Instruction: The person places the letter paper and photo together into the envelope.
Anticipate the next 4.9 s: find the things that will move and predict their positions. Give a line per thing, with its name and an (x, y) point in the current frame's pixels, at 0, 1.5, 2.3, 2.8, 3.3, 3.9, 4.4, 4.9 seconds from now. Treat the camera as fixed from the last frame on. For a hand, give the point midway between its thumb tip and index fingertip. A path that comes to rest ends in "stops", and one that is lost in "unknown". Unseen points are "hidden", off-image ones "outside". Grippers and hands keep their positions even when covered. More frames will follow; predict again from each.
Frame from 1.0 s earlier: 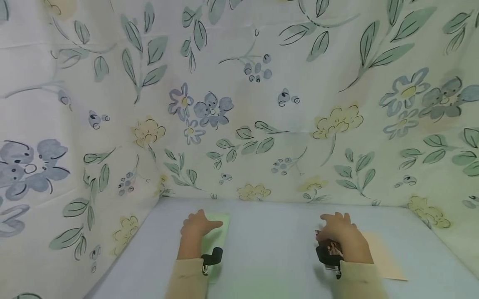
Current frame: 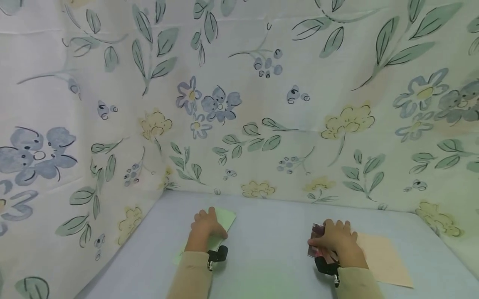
right hand: (319, 236) (326, 241) (326, 240) (326, 238) (330, 227) (337, 227) (340, 227) (340, 230)

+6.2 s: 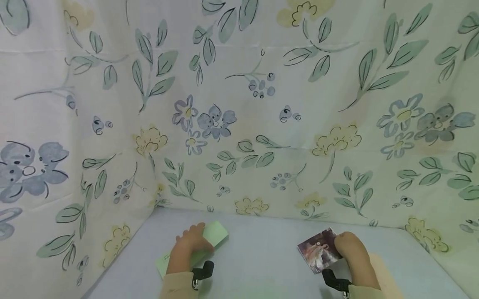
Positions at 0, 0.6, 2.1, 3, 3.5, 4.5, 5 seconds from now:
light green envelope: (192, 250) (193, 249) (195, 246) (196, 244) (196, 243) (210, 241) (206, 242)
dark printed photo: (320, 250) (324, 241) (320, 240) stops
left hand: (206, 239) (207, 238) (212, 236) (214, 235) (215, 234) (227, 235) (224, 235)

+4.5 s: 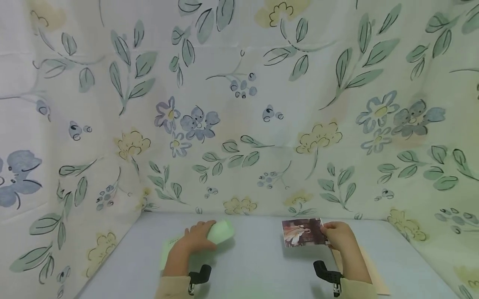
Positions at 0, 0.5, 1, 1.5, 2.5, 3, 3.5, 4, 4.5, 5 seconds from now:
light green envelope: (198, 243) (194, 244) (193, 246) (193, 247) (198, 240) (205, 236) (206, 235) (210, 235) (217, 234) (218, 235)
dark printed photo: (304, 232) (306, 233) (306, 234) (303, 234) (297, 224) (289, 223) (286, 224) (283, 223) (275, 224) (273, 226)
left hand: (215, 236) (212, 237) (210, 238) (209, 239) (217, 234) (222, 231) (223, 230) (227, 232) (235, 234) (237, 235)
right hand: (325, 231) (326, 234) (326, 235) (323, 233) (316, 225) (309, 223) (307, 223) (303, 222) (295, 221) (293, 223)

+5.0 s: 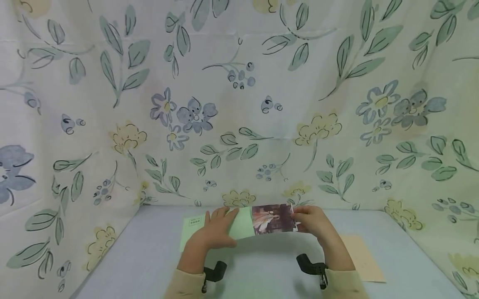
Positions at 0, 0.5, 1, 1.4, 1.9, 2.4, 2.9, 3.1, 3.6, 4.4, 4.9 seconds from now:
light green envelope: (217, 228) (219, 230) (220, 231) (219, 230) (222, 232) (225, 231) (224, 235) (224, 234) (232, 236) (243, 240) (244, 239)
dark printed photo: (272, 218) (270, 221) (263, 222) (260, 221) (263, 225) (263, 222) (263, 225) (263, 226) hidden hidden hidden
left hand: (236, 228) (237, 229) (238, 229) (237, 229) (239, 231) (242, 231) (242, 234) (244, 234) (251, 237) (262, 242) (264, 244)
right hand: (293, 215) (290, 216) (282, 219) (275, 219) (273, 221) (270, 219) (269, 218) (269, 219) (266, 223) (266, 222) (262, 225)

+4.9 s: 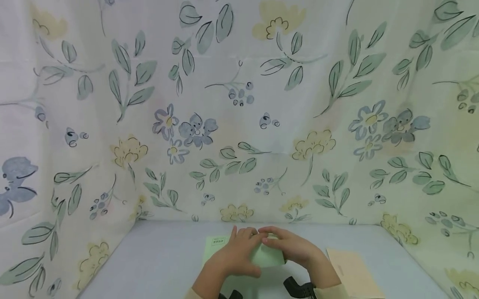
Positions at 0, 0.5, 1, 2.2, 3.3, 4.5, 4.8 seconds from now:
light green envelope: (243, 252) (237, 251) (216, 244) (199, 250) (205, 247) (205, 240) (201, 240)
peach letter paper: (353, 274) (353, 274) (353, 274) (356, 273) (352, 259) (327, 226) (331, 232)
left hand: (263, 257) (256, 253) (234, 242) (218, 241) (224, 238) (222, 233) (220, 234)
right hand: (261, 238) (276, 233) (300, 237) (354, 275) (358, 250) (344, 222) (354, 224)

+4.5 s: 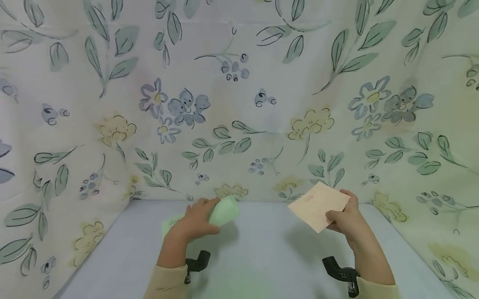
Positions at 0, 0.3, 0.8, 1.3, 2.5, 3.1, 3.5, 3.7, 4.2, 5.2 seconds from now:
light green envelope: (200, 221) (195, 221) (199, 222) (211, 223) (219, 221) (224, 221) (228, 221) (228, 220) (232, 220) (237, 221)
peach letter paper: (320, 207) (322, 213) (326, 208) (310, 203) (279, 210) (281, 211) (285, 213) (286, 213) (291, 214) (294, 214)
left hand: (217, 214) (214, 215) (217, 215) (229, 217) (237, 220) (242, 221) (244, 223) (243, 222) (246, 221) (250, 223)
right hand: (336, 203) (345, 205) (350, 202) (333, 205) (300, 213) (302, 212) (304, 211) (304, 212) (311, 217) (311, 211)

